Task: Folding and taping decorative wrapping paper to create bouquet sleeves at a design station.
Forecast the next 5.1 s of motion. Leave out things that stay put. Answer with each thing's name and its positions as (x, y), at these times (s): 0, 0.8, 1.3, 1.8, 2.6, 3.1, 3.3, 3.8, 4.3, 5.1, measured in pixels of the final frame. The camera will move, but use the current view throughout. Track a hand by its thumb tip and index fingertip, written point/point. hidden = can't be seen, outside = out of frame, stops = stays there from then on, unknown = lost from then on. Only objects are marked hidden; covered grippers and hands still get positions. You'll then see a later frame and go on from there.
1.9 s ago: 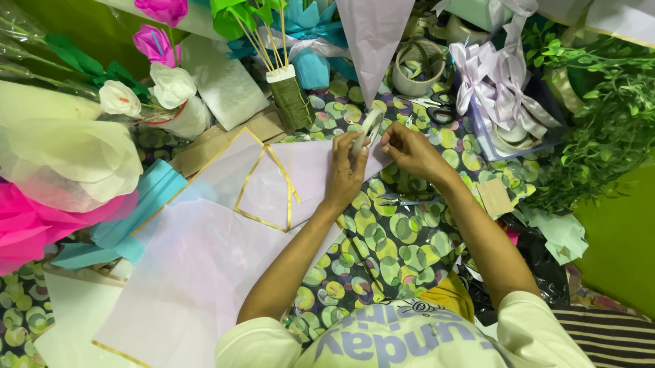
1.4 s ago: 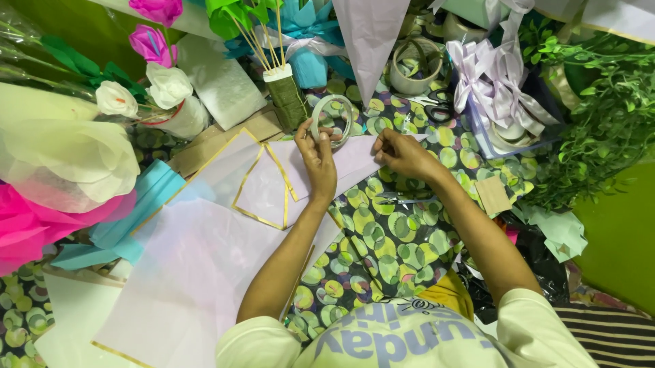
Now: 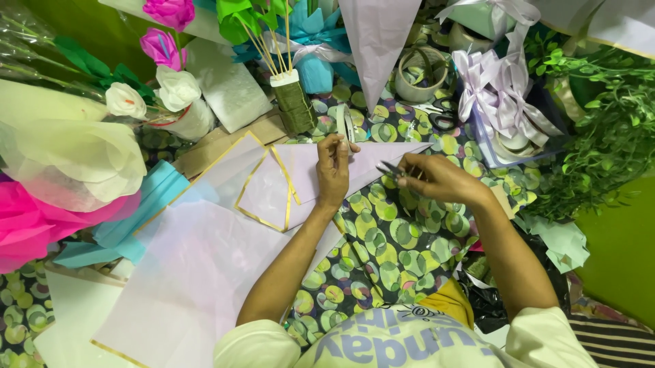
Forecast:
small metal thread snips: (397, 172) (383, 140) (366, 148) (372, 144) (379, 149) (375, 147) (375, 147) (372, 146) (404, 159) (460, 182)
left hand: (342, 145)/(343, 137) (355, 147)/(353, 135) (364, 156)/(351, 135) (359, 152)/(355, 132) (351, 149)/(350, 138) (351, 151)/(354, 141) (351, 151)/(354, 140) (350, 150)/(346, 138) (355, 150)/(350, 138) (335, 145)/(321, 126)
right hand: (403, 186)/(403, 182) (364, 147)/(363, 125) (366, 143)/(361, 140) (363, 140)/(360, 131) (368, 150)/(373, 145) (362, 150)/(367, 148) (362, 150)/(369, 149) (364, 149)/(369, 143) (444, 151)/(446, 138) (361, 148)/(360, 151)

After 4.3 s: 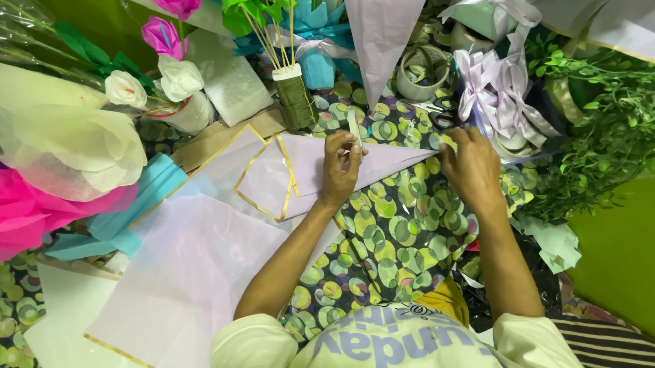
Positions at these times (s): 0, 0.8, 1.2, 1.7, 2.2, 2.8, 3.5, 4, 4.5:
thin roll of clear tape: (354, 131) (343, 129) (305, 120) (293, 122) (276, 118) (272, 120) (279, 123) (278, 124) (264, 124)
small metal thread snips: (405, 155) (460, 179) stops
left hand: (355, 147)/(350, 134) (336, 141)/(322, 121) (294, 113)/(307, 95) (292, 114)/(305, 101) (273, 110)/(284, 96) (268, 114)/(277, 99) (276, 117)/(286, 104) (276, 117)/(285, 103) (254, 116)/(259, 96)
right hand: (443, 150)/(445, 136) (361, 145)/(360, 147) (332, 183)/(331, 183) (324, 188)/(326, 180) (330, 183)/(322, 174) (326, 183)/(334, 175) (325, 189)/(328, 181) (331, 185)/(337, 169) (351, 154)/(348, 132)

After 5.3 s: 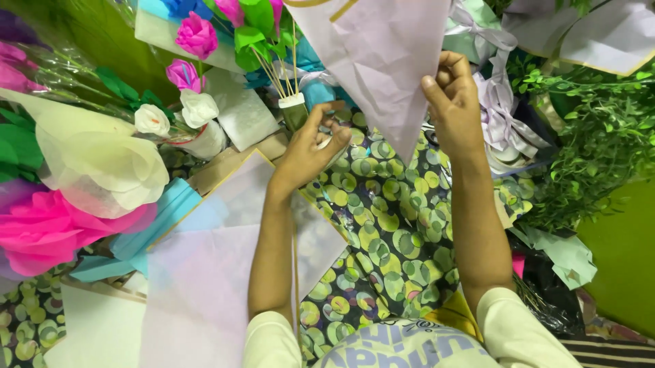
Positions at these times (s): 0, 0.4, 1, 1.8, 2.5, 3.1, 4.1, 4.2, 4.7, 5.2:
lilac paper cone with gold trim: (377, 46) (383, 42) (404, 68) (378, 93) (379, 96) (379, 94) (382, 100) (382, 101) (378, 101) (377, 102)
left hand: (348, 129)/(345, 110) (346, 105)/(351, 107) (349, 118)/(349, 121) (328, 112)/(326, 107) (342, 111)/(338, 120) (345, 111)/(341, 121) (357, 123)/(353, 123) (358, 123)/(355, 121) (350, 122)/(343, 128) (349, 122)/(341, 132)
right hand: (421, 79)/(429, 62) (438, 62)/(456, 11) (433, 68)/(442, 54) (415, 93)/(416, 75) (413, 85)/(420, 86) (408, 89)/(417, 80) (404, 97)/(412, 76) (404, 99)/(410, 88) (418, 91)/(421, 87) (412, 91)/(413, 85)

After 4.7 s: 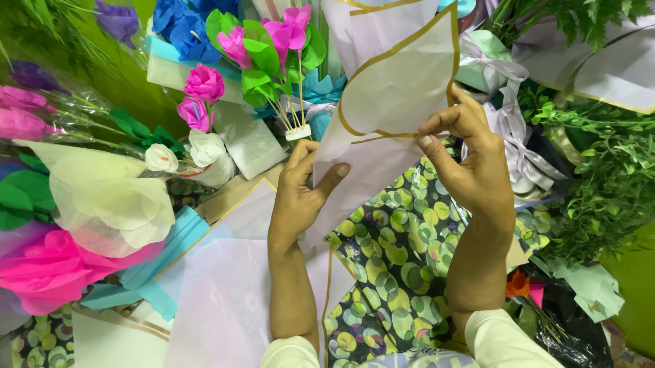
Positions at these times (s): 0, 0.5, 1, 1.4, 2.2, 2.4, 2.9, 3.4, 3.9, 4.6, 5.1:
lilac paper cone with gold trim: (379, 146) (378, 147) (368, 161) (360, 164) (362, 165) (361, 166) (361, 169) (360, 166) (368, 159) (371, 166) (371, 171)
left hand: (350, 167)/(344, 172) (350, 167)/(342, 176) (341, 162)/(345, 152) (337, 157)/(332, 179) (342, 161)/(347, 151) (341, 161)/(345, 146) (338, 162)/(343, 169) (334, 158)/(342, 153) (345, 162)/(337, 167) (357, 168)/(348, 171) (361, 176)/(354, 177)
right hand: (420, 136)/(423, 133) (413, 138)/(414, 133) (398, 146)/(398, 141) (394, 146)/(393, 146) (397, 148)/(391, 139) (397, 148)/(394, 143) (395, 163)/(395, 161) (418, 172)/(420, 166) (384, 159)/(395, 120) (377, 152)/(380, 136) (373, 152)/(379, 138)

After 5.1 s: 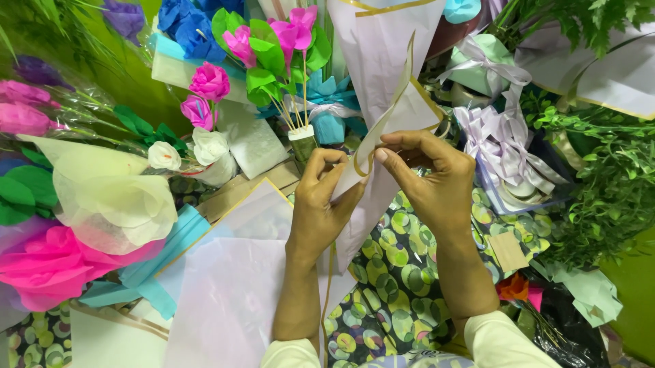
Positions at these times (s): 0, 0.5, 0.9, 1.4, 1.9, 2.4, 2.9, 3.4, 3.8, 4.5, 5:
lilac paper cone with gold trim: (377, 172) (377, 164) (375, 161) (374, 163) (373, 164) (370, 161) (371, 162) (364, 142) (412, 83) (493, 50) (489, 56)
left hand: (367, 176)/(359, 177) (355, 167)/(351, 174) (354, 164)/(347, 178) (357, 163)/(352, 174) (357, 163)/(350, 177) (350, 161)/(341, 182) (356, 163)/(348, 180) (333, 153)/(324, 134) (311, 144)/(311, 137) (302, 150)/(309, 142) (301, 152)/(308, 138)
right hand: (378, 152)/(385, 138) (401, 135)/(407, 124) (398, 150)/(397, 147) (388, 151)/(387, 148) (385, 149)/(386, 140) (377, 153)/(379, 148) (378, 153)/(379, 149) (415, 124)/(458, 76) (457, 103)/(463, 96) (550, 42)/(549, 57) (533, 44)/(559, 40)

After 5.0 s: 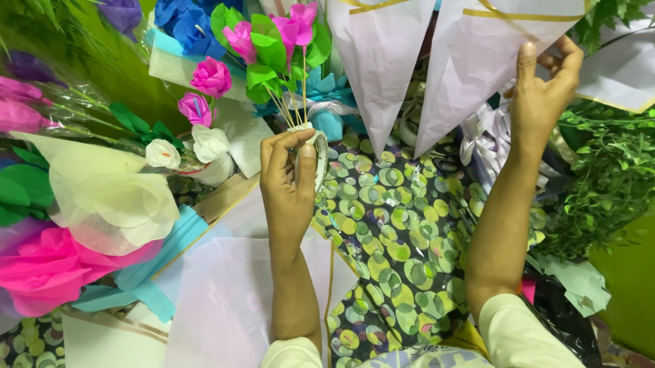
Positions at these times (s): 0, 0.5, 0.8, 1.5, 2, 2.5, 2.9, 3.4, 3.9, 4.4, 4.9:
thin roll of clear tape: (312, 160) (346, 163) (370, 168) (365, 193) (358, 197) (355, 194) (355, 198) (353, 206) (358, 215) (350, 203) (358, 200)
small metal thread snips: hidden (461, 214) (461, 214) (461, 214) (461, 214) (462, 209) (453, 196) (386, 182) (379, 188) (412, 188) (380, 188)
left hand: (307, 148)/(313, 134) (340, 161)/(342, 132) (365, 169)/(369, 138) (364, 181)/(359, 143) (357, 174)/(366, 151) (350, 172)/(361, 146) (354, 176)/(362, 149) (349, 180)/(362, 152) (360, 187)/(380, 160) (346, 181)/(339, 131) (364, 188)/(347, 134)
right hand: (529, 40)/(553, 37) (510, 77)/(509, 71) (377, 162)/(371, 139) (382, 157)/(383, 161) (453, 131)/(451, 119) (464, 229)/(471, 205) (452, 201)/(451, 195) (388, 184)/(382, 182) (375, 191)/(377, 193) (388, 176)/(386, 171) (375, 172)/(372, 171)

